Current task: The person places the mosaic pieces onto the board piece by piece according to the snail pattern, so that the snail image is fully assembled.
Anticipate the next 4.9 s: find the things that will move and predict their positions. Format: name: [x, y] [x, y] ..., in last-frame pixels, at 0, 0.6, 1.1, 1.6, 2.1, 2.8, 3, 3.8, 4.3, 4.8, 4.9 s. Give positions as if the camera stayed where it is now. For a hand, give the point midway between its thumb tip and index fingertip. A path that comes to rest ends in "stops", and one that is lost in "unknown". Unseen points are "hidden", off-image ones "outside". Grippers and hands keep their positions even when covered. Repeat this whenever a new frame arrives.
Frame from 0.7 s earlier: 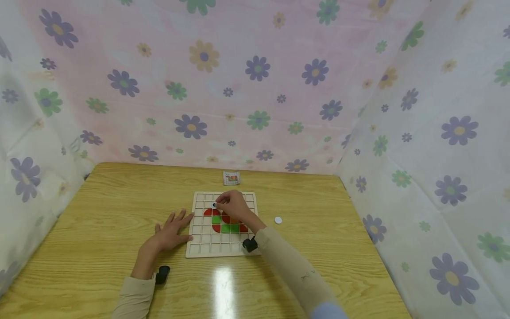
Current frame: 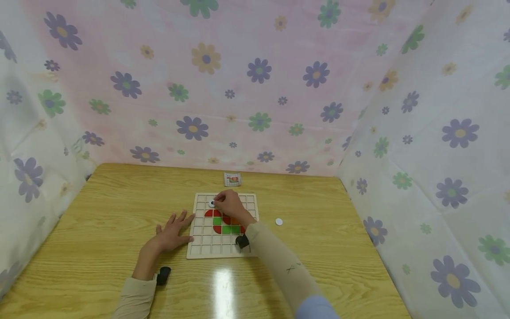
right hand: [217, 203] [215, 205] [215, 205] [215, 205] [231, 203] [272, 220] [282, 225] [282, 225] [283, 223] stops

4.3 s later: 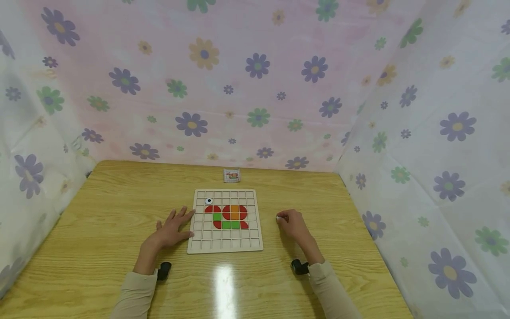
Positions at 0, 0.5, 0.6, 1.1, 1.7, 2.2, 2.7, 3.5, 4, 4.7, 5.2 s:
white round eye piece with black pupil: [279, 218] [280, 220] [279, 221] [274, 220] [263, 217] [256, 215] [245, 208] [227, 201] [222, 199] [219, 201] [218, 202]
right hand: [283, 219] [286, 220] [286, 221] [280, 221] [269, 217] [262, 214] [252, 207] [233, 200] [227, 197] [224, 199] [223, 200]

